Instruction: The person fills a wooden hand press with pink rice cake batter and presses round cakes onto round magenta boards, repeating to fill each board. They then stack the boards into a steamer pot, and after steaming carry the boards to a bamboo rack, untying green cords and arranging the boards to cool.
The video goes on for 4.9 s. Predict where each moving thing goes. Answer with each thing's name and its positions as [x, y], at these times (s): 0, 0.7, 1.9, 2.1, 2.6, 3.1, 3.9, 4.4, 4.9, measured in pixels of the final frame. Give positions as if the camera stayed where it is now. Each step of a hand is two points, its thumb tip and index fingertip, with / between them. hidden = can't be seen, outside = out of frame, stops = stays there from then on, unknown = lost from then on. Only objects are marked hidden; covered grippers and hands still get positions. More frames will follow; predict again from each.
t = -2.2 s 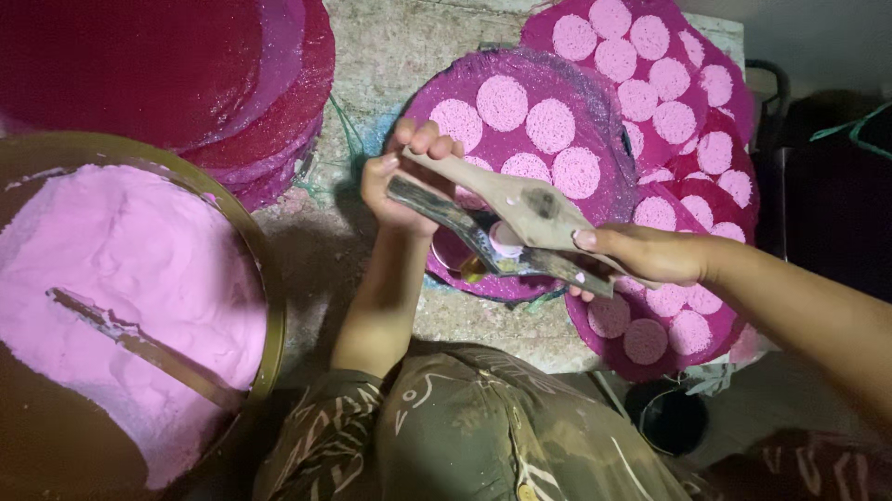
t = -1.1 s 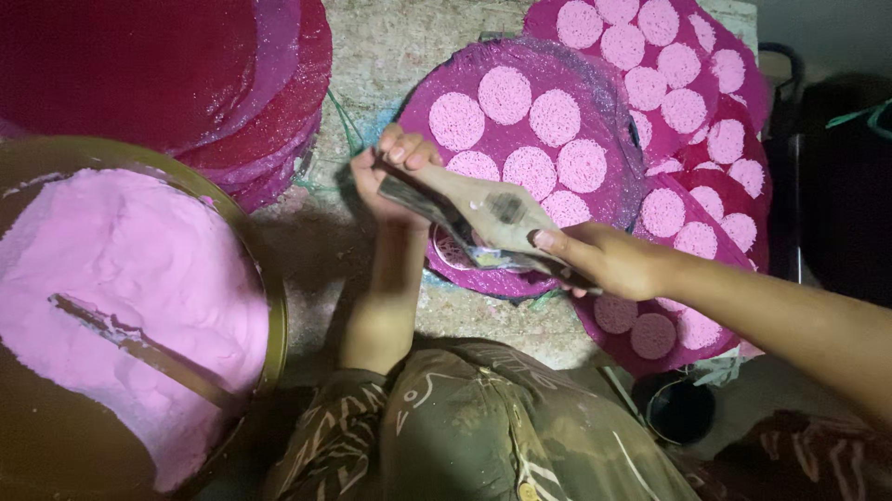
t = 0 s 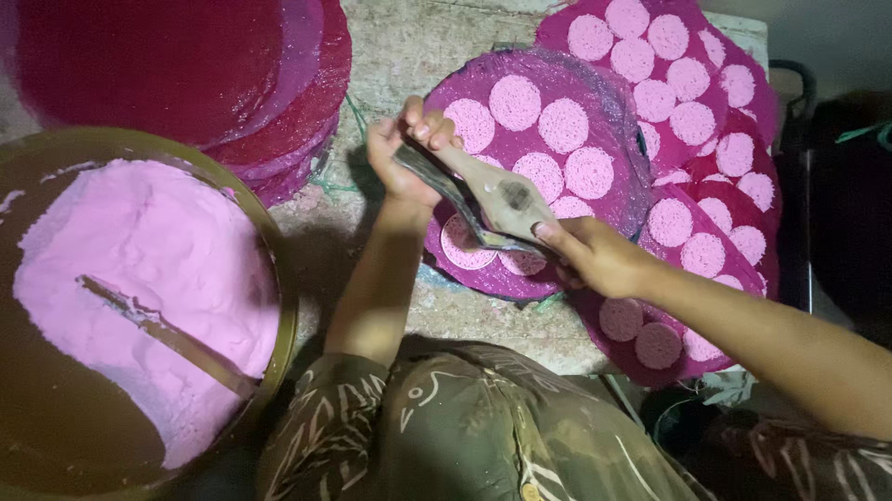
wooden hand press: [499, 207] [594, 205] [345, 156] [240, 129] [236, 152] [236, 152] hidden hidden hidden
thin ring mold: [468, 242] [473, 241] [357, 315] [357, 315] [357, 315] [357, 315] hidden hidden hidden
left hand: [387, 116]/[409, 123] [488, 278]/[448, 201] [398, 332]/[354, 284] [383, 347]/[340, 305] [331, 340]/[322, 306] [418, 361]/[427, 341] [532, 350]/[528, 328] unknown
right hand: [540, 227]/[552, 262] [644, 294]/[583, 256] [367, 253]/[383, 190] [275, 213]/[296, 158] [338, 297]/[339, 298] [481, 408]/[472, 415] [660, 464]/[644, 453] outside outside

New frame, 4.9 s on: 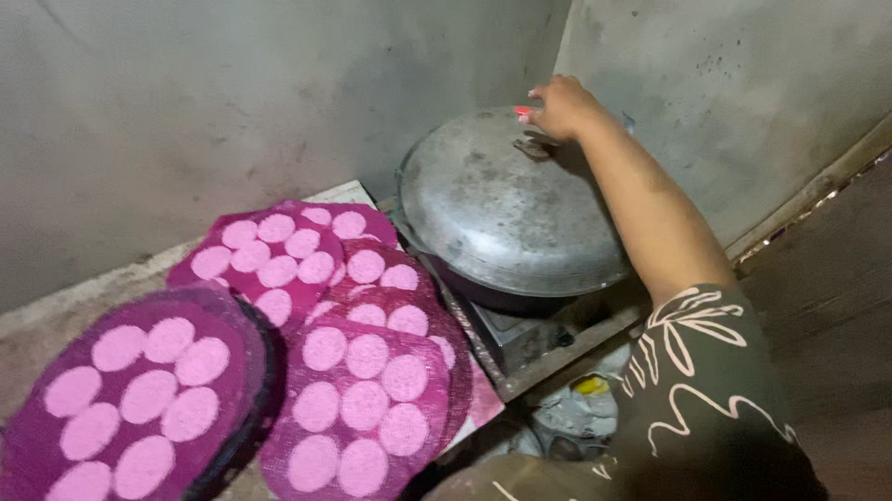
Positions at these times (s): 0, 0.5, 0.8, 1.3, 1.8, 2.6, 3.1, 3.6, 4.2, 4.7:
metal lid with red handle: [513, 199] [513, 199] [513, 199] [513, 199] [513, 199] [656, 142] [764, 100] [692, 160] [646, 168] [648, 173]
left hand: [259, 472]/[241, 467] [404, 376]/[394, 372] [411, 261]/[401, 251] [432, 230]/[423, 225] [433, 222]/[413, 213] [372, 405]/[349, 397] [409, 411]/[393, 402] [491, 403]/[476, 395] [495, 422]/[479, 416] [477, 381]/[462, 373]
right hand: [517, 119]/[529, 84] [682, 87]/[683, 80] [667, 122]/[664, 117] [645, 121]/[647, 120] [582, 89]/[579, 82] unknown

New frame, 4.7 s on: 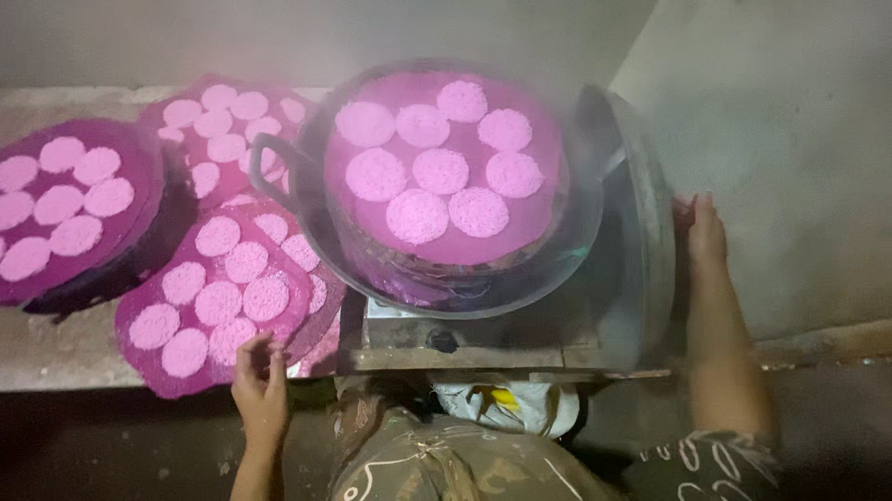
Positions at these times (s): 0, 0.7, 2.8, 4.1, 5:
steamer tray stack with green cords: [446, 234] [446, 234] outside outside outside
magenta mesh sheet with cakes: [442, 167] [442, 167] outside outside outside
round woven bamboo tray: [446, 186] [446, 186] outside outside outside
left hand: [277, 352]/[270, 336] [266, 159]/[300, 167] unknown
right hand: [705, 190]/[688, 204] [585, 285]/[592, 266] outside unknown

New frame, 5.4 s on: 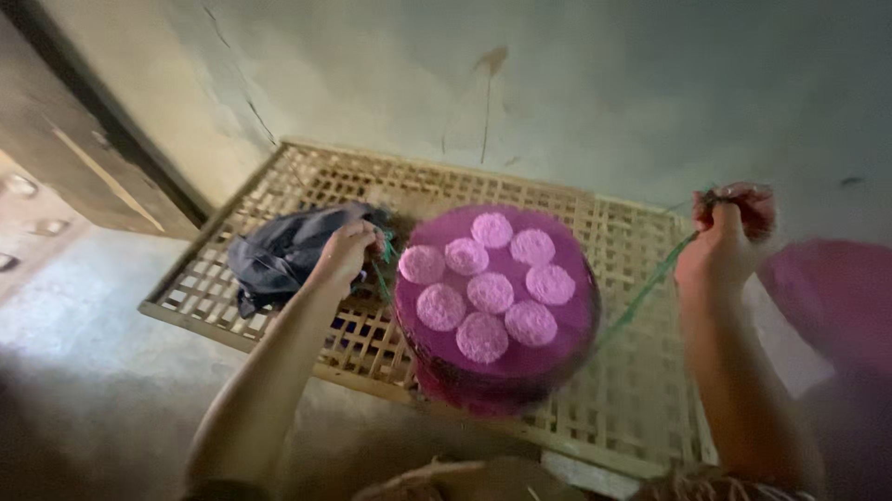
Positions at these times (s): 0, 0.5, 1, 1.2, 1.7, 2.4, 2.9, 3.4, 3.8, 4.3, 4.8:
steamer tray stack with green cords: [495, 323] [460, 313] stops
magenta mesh sheet with cakes: [491, 291] [462, 293] [462, 293] [462, 293] [462, 293] [462, 293] [462, 293] [462, 293] [471, 299] [477, 307] [480, 264]
dark checked cloth: [295, 256] [295, 256] [284, 278] [233, 281] [230, 403] [363, 485] hidden hidden hidden hidden hidden
left hand: [376, 229]/[376, 243] [312, 274]/[282, 233] [279, 284]/[275, 266] [190, 291]/[200, 285] [206, 465]/[212, 466] [357, 495]/[373, 458] [239, 468]/[240, 463] [318, 342]/[333, 337] [427, 237]/[430, 244] [444, 254]/[444, 240] [435, 218]/[437, 206]
right hand: [716, 207]/[726, 209] [799, 478]/[802, 465] outside [561, 476]/[575, 476] [335, 461]/[338, 459] [374, 494]/[369, 497] [487, 340]/[481, 335] outside [562, 318]/[572, 308] [567, 317]/[581, 320] [567, 260]/[567, 252]

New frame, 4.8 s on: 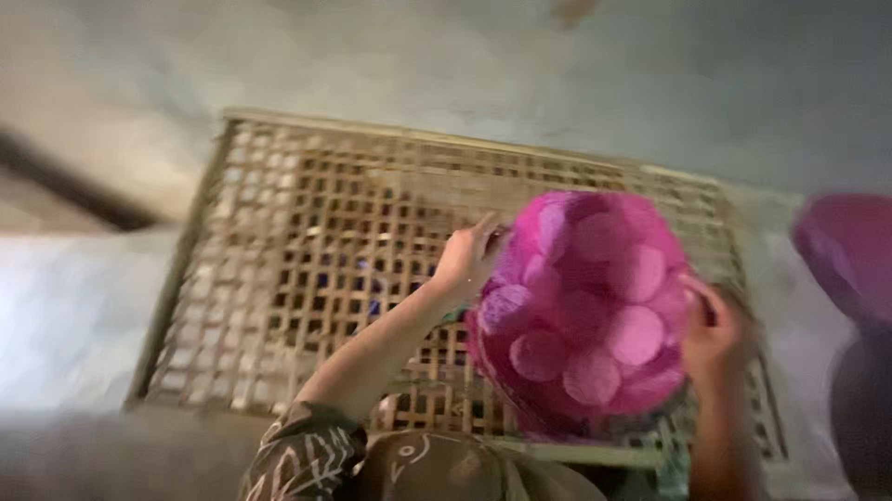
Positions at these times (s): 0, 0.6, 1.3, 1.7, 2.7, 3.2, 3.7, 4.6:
magenta mesh sheet with cakes: [585, 303] [317, 189] [300, 190] stops
small orange spacer cup: hidden hidden hidden hidden [485, 285] [485, 285] [485, 285] [478, 315]
left hand: [501, 236]/[495, 216] [219, 173]/[220, 165] [305, 319]/[294, 290] [462, 320]/[455, 297] [490, 319]/[485, 286] [459, 316]/[455, 288] [477, 325]/[477, 297] [481, 337]/[471, 292]
right hand: [686, 292]/[683, 281] [371, 130]/[371, 115] [413, 351]/[411, 329] [661, 377]/[694, 373] unknown

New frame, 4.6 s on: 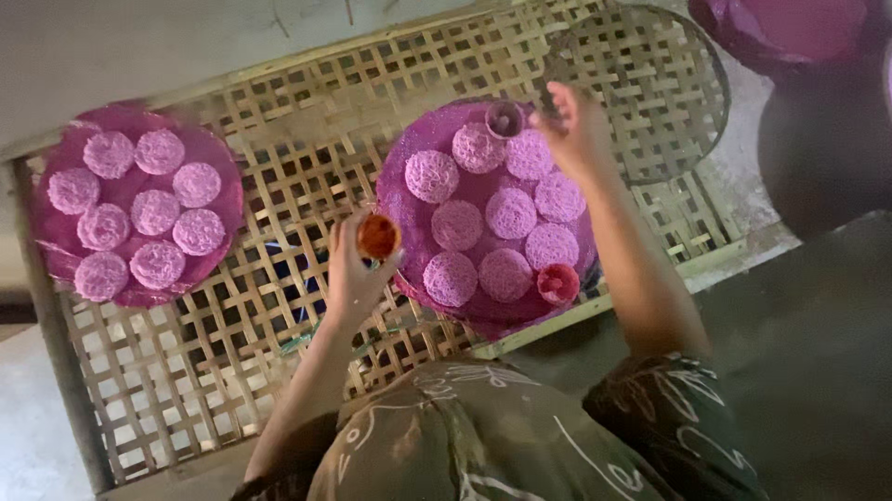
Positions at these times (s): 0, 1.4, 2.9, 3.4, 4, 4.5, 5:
magenta mesh sheet with cakes: [491, 216] [491, 216] [493, 202] [496, 168] [138, 257] [164, 280] [164, 280]
round woven bamboo tray: hidden hidden hidden hidden [418, 202] [418, 202] [489, 213]
small orange spacer cup: [378, 235] [664, 244] [742, 192] stops
small purple spacer cup: [505, 120] [665, 241] [751, 189] stops
small red spacer cup: [557, 284] [651, 247] [733, 196] stops
left hand: [406, 251]/[374, 212] [535, 316]/[530, 242] [394, 196]/[383, 191] [388, 197]/[390, 152] [49, 338]/outside [312, 283]/[305, 259] [393, 258]/[383, 240]
right hand: [519, 105]/[540, 65] [629, 242]/[654, 214] [554, 125]/[563, 117] [561, 81]/[572, 83] [164, 143]/[148, 118] [496, 143]/[518, 119] [605, 202]/[614, 199]

